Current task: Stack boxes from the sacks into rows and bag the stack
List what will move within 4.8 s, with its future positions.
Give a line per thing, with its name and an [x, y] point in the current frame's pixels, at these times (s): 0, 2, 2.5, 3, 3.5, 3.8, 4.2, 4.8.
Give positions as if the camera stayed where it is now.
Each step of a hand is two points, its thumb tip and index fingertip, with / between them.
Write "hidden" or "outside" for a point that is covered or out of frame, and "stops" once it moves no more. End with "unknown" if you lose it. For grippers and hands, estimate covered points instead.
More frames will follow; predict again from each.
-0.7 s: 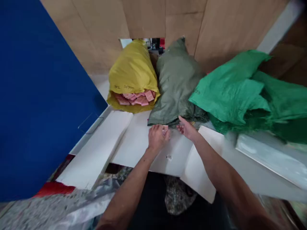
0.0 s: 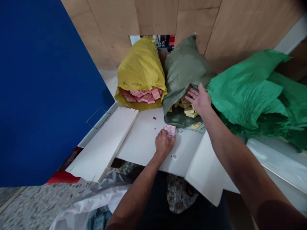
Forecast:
row of pink boxes: hidden hidden [145, 104] [145, 123] [145, 130] [146, 133] [148, 122] [152, 114]
small stack of purple boxes: [169, 131] [175, 135] stops
single pink box: hidden hidden [152, 108] [154, 114] [157, 122] stops

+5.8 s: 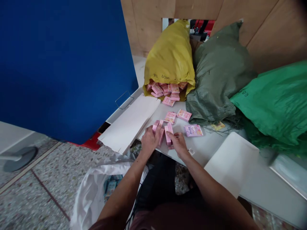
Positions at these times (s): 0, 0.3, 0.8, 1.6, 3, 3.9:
row of pink boxes: [163, 133] [164, 133] [161, 132] [158, 130] [167, 138] [164, 142]
left hand: [159, 128]/[155, 129] [156, 126]/[157, 130] [162, 131]/[152, 126] [165, 133]/[149, 126] [161, 136]/[156, 142] [152, 139]/[158, 140]
right hand: [167, 132]/[173, 135] [166, 135]/[172, 137] [170, 130]/[168, 135] [169, 115]/[173, 117] [172, 136]/[179, 141] [163, 158]/[167, 142]

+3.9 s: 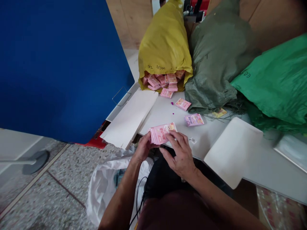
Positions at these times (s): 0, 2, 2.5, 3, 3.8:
row of pink boxes: [163, 134] [251, 120] [254, 122] [256, 128] [256, 128]
left hand: [151, 132]/[158, 133] [233, 122]/[232, 121] [241, 129]/[247, 117] unknown
right hand: [163, 149]/[164, 133] [268, 123]/[263, 133] [256, 133]/[264, 122] [289, 135]/[302, 126] [213, 134]/[211, 128]

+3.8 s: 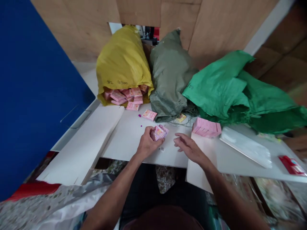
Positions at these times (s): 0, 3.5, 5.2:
row of yellow boxes: hidden [172, 115] [167, 136]
small stack of purple boxes: [159, 132] [148, 137] [148, 137]
left hand: [163, 139]/[156, 131] [169, 104]/[171, 106] [171, 149]/[173, 138]
right hand: [175, 142]/[175, 136] [173, 106]/[175, 106] [179, 122]/[187, 114]

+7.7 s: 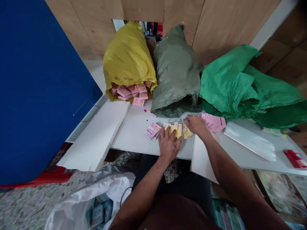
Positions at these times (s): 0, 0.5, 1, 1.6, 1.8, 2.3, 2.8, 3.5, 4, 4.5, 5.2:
row of yellow boxes: [173, 130] [174, 133] [175, 138] [178, 142] [179, 144] [175, 140] [162, 139] [178, 142] [219, 141] [213, 135] [213, 128]
left hand: [179, 138]/[175, 131] [172, 135]/[167, 128] [171, 143]/[164, 136] [175, 148]/[168, 141] [179, 154]/[176, 145] [167, 149]/[164, 142] [155, 147]/[154, 140] [169, 151]/[166, 142] [214, 152]/[208, 135] [209, 131]/[202, 139] [209, 122]/[205, 113]
right hand: [184, 120]/[184, 122] [178, 124]/[182, 129] [184, 133]/[186, 140] [182, 138]/[187, 142] [187, 137]/[187, 140] [180, 140]/[180, 139] [170, 152]/[170, 140] [186, 148]/[187, 144] [228, 144]/[227, 141] [219, 135]/[217, 139] [226, 124]/[229, 121]

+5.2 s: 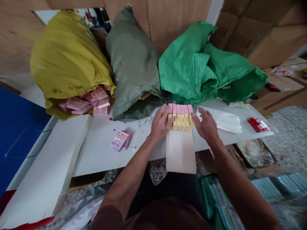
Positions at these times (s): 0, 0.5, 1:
left hand: [174, 118]/[170, 108] [178, 118]/[175, 108] [173, 96]/[173, 97]
right hand: [191, 115]/[195, 109] [181, 116]/[181, 106] [200, 90]/[199, 96]

